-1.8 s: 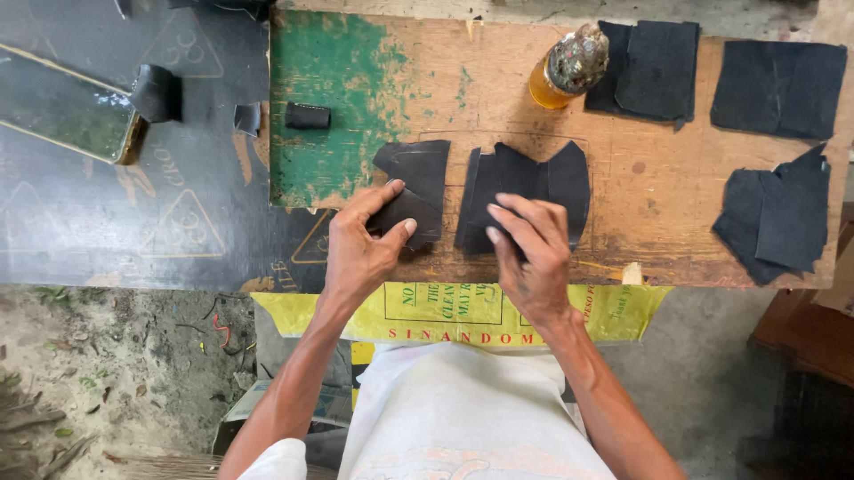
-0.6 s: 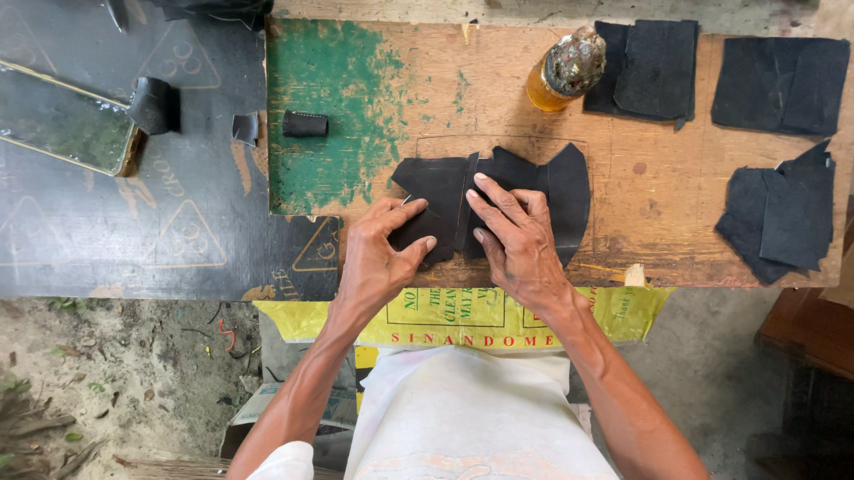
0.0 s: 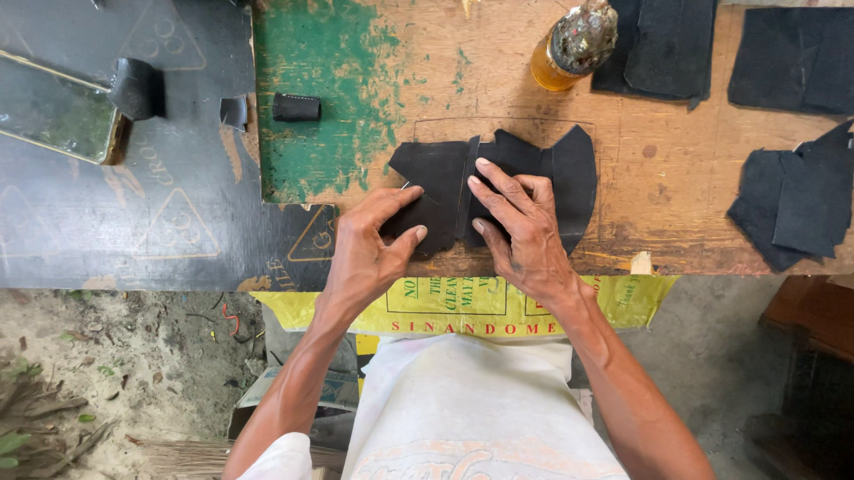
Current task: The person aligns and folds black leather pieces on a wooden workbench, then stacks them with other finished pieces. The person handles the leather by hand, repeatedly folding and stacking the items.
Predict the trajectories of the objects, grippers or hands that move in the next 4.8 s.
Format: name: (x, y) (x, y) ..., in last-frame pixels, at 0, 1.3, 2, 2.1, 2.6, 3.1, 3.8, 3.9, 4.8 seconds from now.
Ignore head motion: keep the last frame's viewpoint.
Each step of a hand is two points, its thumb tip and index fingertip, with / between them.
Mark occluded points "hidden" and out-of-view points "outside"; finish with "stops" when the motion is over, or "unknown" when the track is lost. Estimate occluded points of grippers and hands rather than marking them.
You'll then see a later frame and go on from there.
left hand: (420, 232)/(416, 188) (421, 239)/(414, 194) (418, 244)/(414, 200) (419, 244)/(413, 200) (420, 242)/(414, 198) (422, 241)/(418, 197) (424, 238)/(420, 196) (424, 238)/(420, 196) (443, 212)/(442, 167)
right hand: (481, 227)/(471, 181) (481, 220)/(470, 188) (541, 228)/(526, 218) (529, 248)/(514, 234) (509, 261)/(480, 232) (514, 268)/(473, 226) (512, 261)/(492, 244) (511, 263)/(492, 245) (497, 274)/(470, 234)

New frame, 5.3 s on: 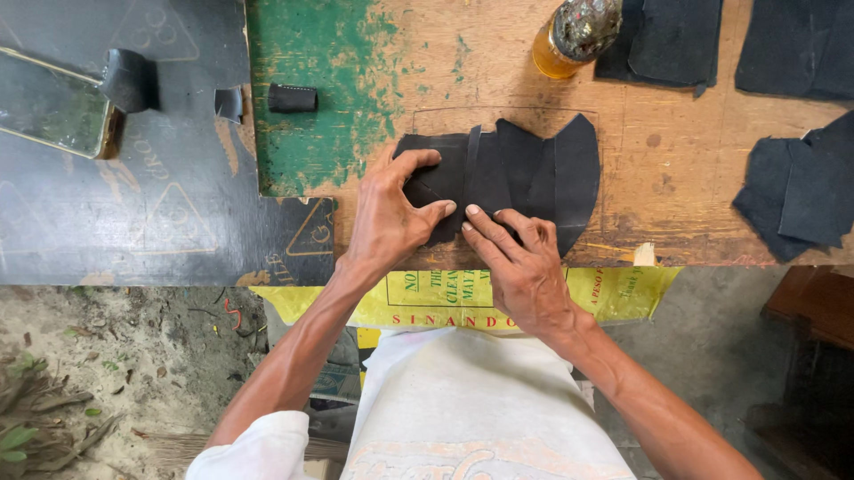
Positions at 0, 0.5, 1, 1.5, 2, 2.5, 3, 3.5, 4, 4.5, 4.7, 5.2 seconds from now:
smaller black leather piece: (435, 184) (426, 195) (438, 231) (446, 238) (445, 235) (440, 227) (442, 231) (443, 229) (446, 230) (434, 212) stops
larger black leather piece with curved edge: (531, 181) (522, 216) (529, 243) (534, 249) (529, 248) (527, 246) (527, 249) (526, 247) (524, 248) (522, 239) (518, 241) (517, 244)
left hand: (448, 207)/(435, 158) (438, 217)/(434, 182) (459, 259)/(459, 207) (458, 262)/(460, 218) (470, 260)/(461, 219) (457, 246)/(461, 210) (458, 250)/(462, 213) (459, 249)/(465, 211) (468, 254)/(464, 213) (456, 233)/(455, 193) stops
right hand: (496, 258)/(472, 227) (500, 188)/(504, 144) (516, 227)/(524, 210) (507, 232)/(509, 214) (504, 231)/(505, 209) (501, 228)/(503, 208) (492, 234)/(491, 212) (494, 232)/(497, 212) (491, 230)/(495, 210) (482, 228)/(482, 197) (481, 225)/(486, 192) (481, 228)/(493, 193)

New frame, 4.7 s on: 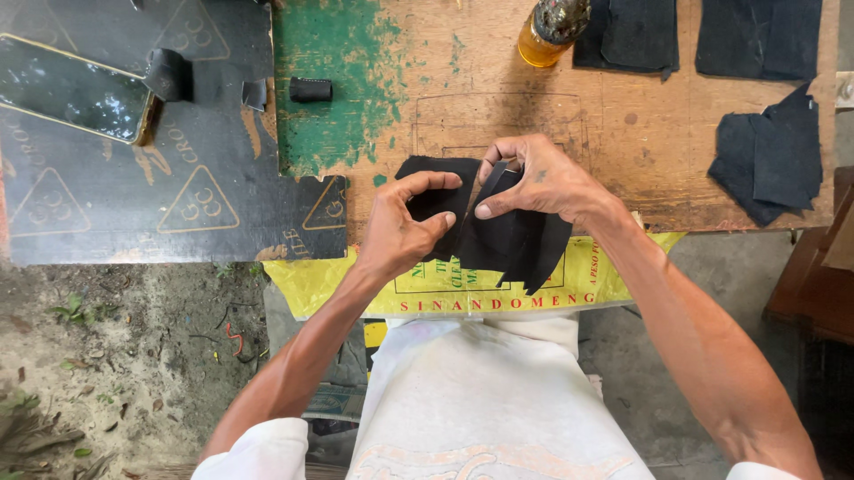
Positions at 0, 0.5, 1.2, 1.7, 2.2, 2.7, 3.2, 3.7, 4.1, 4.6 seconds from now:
smaller black leather piece: (435, 204) (437, 206) (435, 207) (438, 205) (429, 234) (437, 239) (435, 242) (439, 246) (436, 240) (433, 240)
left hand: (451, 218)/(456, 184) (452, 222)/(457, 186) (449, 223)/(455, 187) (463, 221)/(459, 188) (448, 214)/(455, 192) (461, 223)/(476, 185) (463, 223)/(478, 178) (462, 224)/(474, 179) (463, 221)/(470, 179) (459, 216)/(468, 177)
right hand: (480, 215)/(483, 185) (481, 217)/(490, 184) (477, 218)/(486, 184) (480, 218)/(491, 185) (483, 228)/(490, 188) (487, 221)/(499, 183) (483, 222)/(498, 179) (481, 223)/(493, 177) stops

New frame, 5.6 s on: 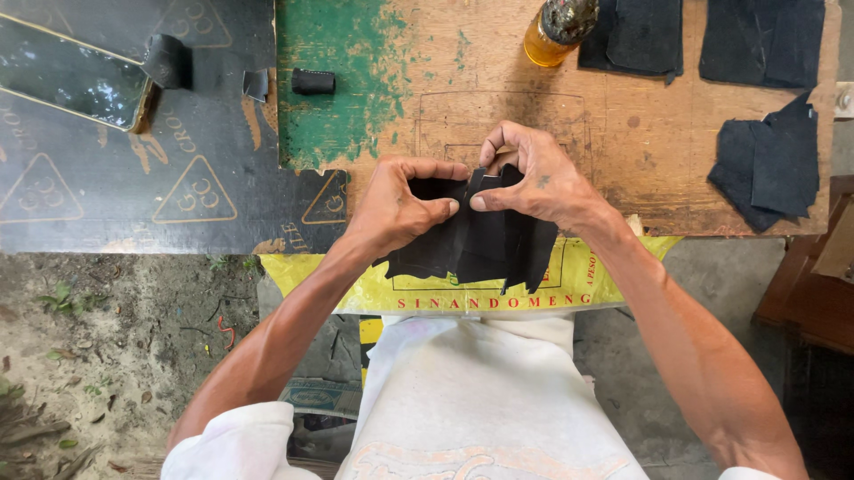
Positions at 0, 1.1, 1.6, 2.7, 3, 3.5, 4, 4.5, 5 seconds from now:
smaller black leather piece: (431, 237) (431, 233) (436, 229) (435, 228) (430, 226) (439, 222) (444, 159) (438, 168) (435, 165)
larger black leather piece with curved edge: (508, 233) (508, 230) (510, 229) (514, 227) (507, 226) (516, 217) (533, 181) (531, 193) (521, 184)
left hand: (455, 206)/(464, 175) (458, 195)/(462, 168) (462, 182)/(459, 165) (465, 195)/(453, 152) (457, 193)/(451, 156) (465, 184)/(457, 144) (436, 186)/(427, 141) (434, 196)/(429, 151) (408, 190)/(381, 136)
right hand: (476, 206)/(486, 165) (479, 194)/(486, 160) (480, 188)/(486, 160) (475, 185)/(484, 147) (477, 207)/(465, 145) (483, 187)/(476, 130) (469, 189)/(477, 158) (466, 209)/(467, 170) (538, 186)/(530, 172)

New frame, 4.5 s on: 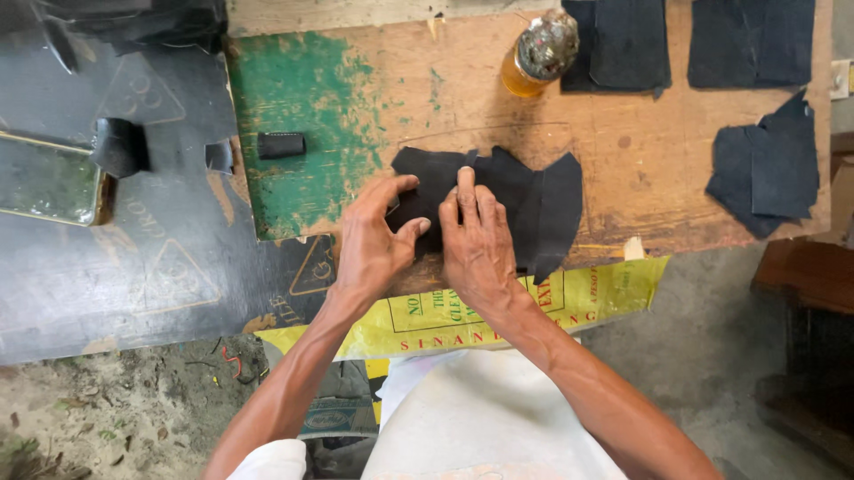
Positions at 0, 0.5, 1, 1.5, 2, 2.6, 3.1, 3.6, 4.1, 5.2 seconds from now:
smaller black leather piece: (424, 196) (421, 192) (424, 189) (457, 136) (451, 128) (448, 137) (449, 147) (447, 139) (438, 152) (475, 156)
larger black leather piece with curved edge: (523, 209) (512, 203) (520, 201) (513, 210) (471, 225) (461, 246) (465, 244) (459, 246) (453, 257) (466, 252)
small black leather scrap: (219, 156) (219, 156) (219, 156) (255, 160) (288, 164) hidden hidden hidden hidden (433, 291)
left hand: (425, 225)/(413, 181) (396, 223)/(361, 169) (417, 211)/(388, 167) (277, 133)/(241, 106) (298, 170)/(291, 171) (443, 189)/(430, 202) (406, 254)/(388, 265) (440, 154)/(421, 168) (435, 170)/(415, 178) (433, 296)/(432, 311)
right hand: (458, 232)/(454, 193) (530, 204)/(520, 191) (445, 245)/(447, 211) (533, 217)/(557, 169) (504, 230)/(526, 204) (458, 199)/(459, 189) (495, 188)/(490, 177) (460, 173)/(462, 164) (455, 186)/(457, 176) (506, 163)/(513, 131)

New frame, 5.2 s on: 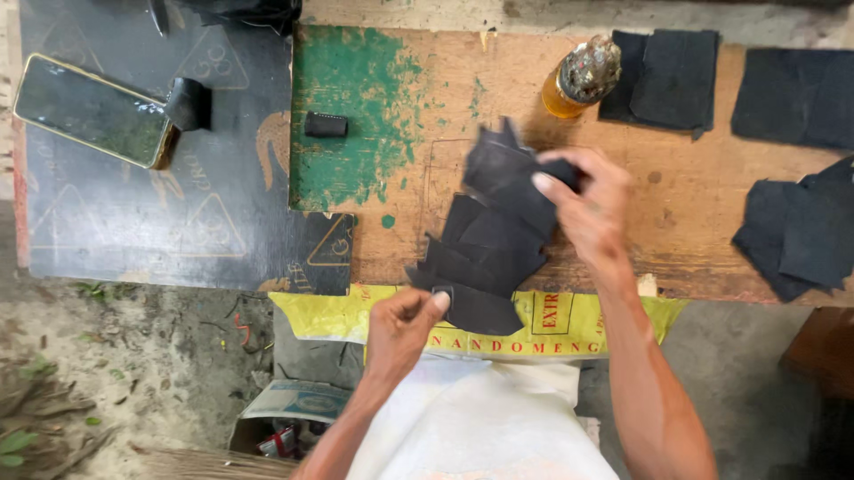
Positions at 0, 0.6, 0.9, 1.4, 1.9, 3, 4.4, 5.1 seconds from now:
smaller black leather piece: (507, 171) (523, 212) (519, 214) (519, 214) (515, 220) (510, 229) (540, 212) (543, 214)
larger black leather piece with curved edge: (482, 263) (422, 206) (419, 203) (421, 206) (433, 193) (415, 186) (441, 197) (439, 206)
left hand: (442, 299)/(438, 314) (487, 179)/(465, 196) (478, 186)/(459, 202) (472, 188)/(460, 200) (391, 190)/(380, 193) (499, 210)/(485, 219) (444, 173)/(426, 182) (444, 168)/(429, 183)
right hand: (536, 183)/(549, 153) (505, 206)/(509, 196) (500, 202)/(505, 195) (503, 203)/(504, 192) (535, 216)/(529, 190) (537, 215)/(535, 187) (466, 193)/(463, 180) (463, 203)/(463, 189)

